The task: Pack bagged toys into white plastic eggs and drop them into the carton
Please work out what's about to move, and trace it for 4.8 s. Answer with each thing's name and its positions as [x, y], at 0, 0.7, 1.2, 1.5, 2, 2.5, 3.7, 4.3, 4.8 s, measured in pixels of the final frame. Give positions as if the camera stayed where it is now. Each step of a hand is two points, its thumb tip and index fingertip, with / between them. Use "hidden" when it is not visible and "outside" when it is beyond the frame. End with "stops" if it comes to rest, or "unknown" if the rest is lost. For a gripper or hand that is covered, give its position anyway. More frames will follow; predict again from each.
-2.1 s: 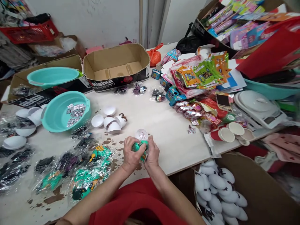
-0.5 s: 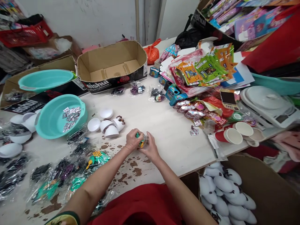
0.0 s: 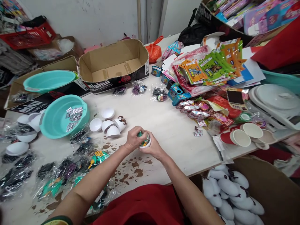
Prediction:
bag of green toy parts: [143, 138] [138, 150] [143, 148] [149, 151] [157, 154] hidden hidden hidden hidden
plain white egg half: [147, 143] [141, 150] [136, 155] [142, 156] [150, 161] hidden [166, 165] [167, 168] [167, 168]
white egg half with brown print: [113, 131] [113, 131] [114, 136] [127, 142] [135, 143] [148, 156] [148, 159] [149, 157] [150, 160]
left hand: [145, 132]/[143, 135] [140, 144]/[145, 138] [109, 140]/[113, 132] [119, 158]/[122, 151] [138, 144]/[136, 136] [149, 161]/[148, 146] [153, 167]/[149, 150] [157, 166]/[153, 146] [156, 159]/[153, 149]
right hand: [140, 148]/[143, 131] [133, 162]/[134, 145] [138, 160]/[142, 142] [144, 161]/[148, 145] [149, 165]/[154, 149] [145, 167]/[148, 149] [156, 179]/[158, 146] [164, 167]/[161, 146] [160, 165]/[159, 153]

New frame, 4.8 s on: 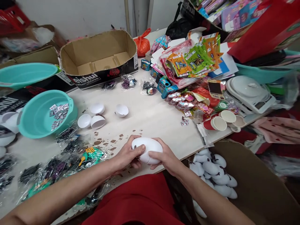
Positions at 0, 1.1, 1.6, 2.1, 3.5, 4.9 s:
plain white egg half: [155, 152] [147, 170] [205, 186] hidden hidden hidden
white egg half with brown print: [140, 148] [137, 167] [198, 173] hidden hidden hidden
plain white egg half: [98, 122] [98, 122] [98, 122] [98, 122] [98, 122] [105, 106]
bag of black toy parts: [66, 134] [66, 134] [66, 134] [103, 138] [113, 138] [96, 112]
left hand: [145, 145]/[143, 138] [139, 177]/[139, 153] [85, 152]/[73, 141] [95, 149]/[99, 141] [124, 142]/[126, 144] [63, 114]/[55, 110]
right hand: [149, 151]/[149, 141] [140, 173]/[147, 152] [205, 179]/[203, 177] [213, 178]/[218, 176] [122, 128]/[119, 135] [108, 110]/[112, 113]

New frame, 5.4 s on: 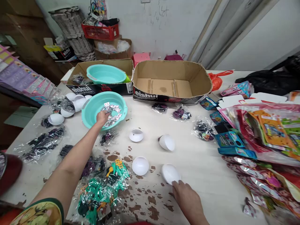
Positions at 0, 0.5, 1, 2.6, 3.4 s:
bag of black toy parts: [165, 179] outside outside outside outside
bunch of small silver sachets: [106, 114] [141, 164] [151, 174] [110, 135] hidden
left hand: [111, 114]/[110, 115] [143, 160]/[142, 158] [150, 172]/[149, 168] [116, 135]/[116, 133] [182, 214]/[178, 188]
right hand: [178, 186]/[176, 188] [161, 190]/[160, 174] [153, 184]/[150, 186] [176, 202]/[173, 202] [182, 194]/[173, 191]

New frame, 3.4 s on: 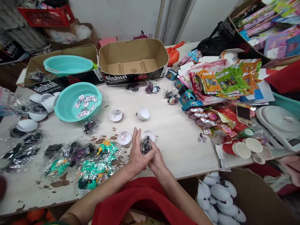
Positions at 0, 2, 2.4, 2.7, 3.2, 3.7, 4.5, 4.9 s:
white egg half with brown print: [143, 113] [143, 113] [143, 113] [143, 113] [143, 113] [143, 113] [152, 129] [151, 137]
plain white egg half: [149, 136] [149, 136] [149, 136] [149, 136] [158, 147] [163, 145] [171, 154] [174, 162]
bag of black toy parts: [146, 146] [156, 141] [156, 150] [155, 133] [168, 139] [176, 147] [200, 153] [199, 162]
left hand: [151, 149]/[146, 135] [149, 132]/[146, 129] [153, 146]/[153, 146] [150, 131]/[149, 131] [163, 136]/[163, 137] [166, 142]/[167, 141] [154, 124]/[152, 126] [157, 139]/[153, 129]
right hand: [150, 139]/[146, 141] [157, 137]/[152, 132] [154, 142]/[148, 144] [152, 144]/[162, 133] [154, 150]/[155, 136] [156, 155]/[154, 138] [176, 157]/[178, 147] [178, 162]/[181, 152]

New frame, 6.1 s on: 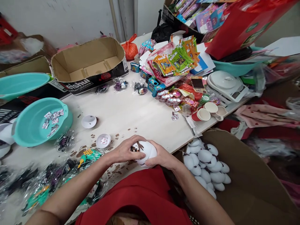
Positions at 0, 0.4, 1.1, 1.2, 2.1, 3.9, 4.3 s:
white egg half with brown print: [142, 151] [137, 149] [133, 151] [134, 150] [138, 140] hidden hidden
plain white egg half: [152, 154] [149, 151] [145, 152] [146, 151] [148, 143] hidden hidden
bag of dark purple toy parts: [102, 88] [102, 88] [102, 88] [102, 88] [102, 88] [105, 87] [120, 100]
left hand: [144, 154]/[146, 142] [139, 146]/[140, 139] [138, 146]/[138, 142] [138, 142]/[138, 139] [143, 141]/[139, 131] [109, 91]/[105, 84] [115, 110]/[119, 106]
right hand: [145, 163]/[142, 143] [144, 155]/[144, 137] [138, 156]/[139, 141] [140, 151]/[141, 138] [144, 141]/[145, 138] unknown

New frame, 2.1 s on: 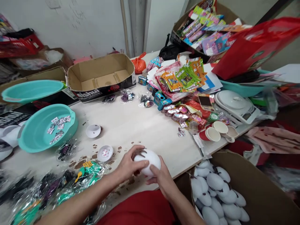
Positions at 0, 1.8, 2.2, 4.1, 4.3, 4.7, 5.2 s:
plain white egg half: [105, 153] [105, 153] [105, 153] [105, 153] [105, 153] [110, 156] [119, 152]
bag of dark purple toy parts: [109, 99] [113, 96] [127, 111] hidden [97, 150] [103, 152] [114, 143]
left hand: [149, 161]/[145, 148] [116, 101]/[112, 95] [120, 123]/[125, 118] [105, 165]/[112, 159] [98, 144]/[100, 142] [106, 147]/[110, 144] [99, 132]/[97, 125]

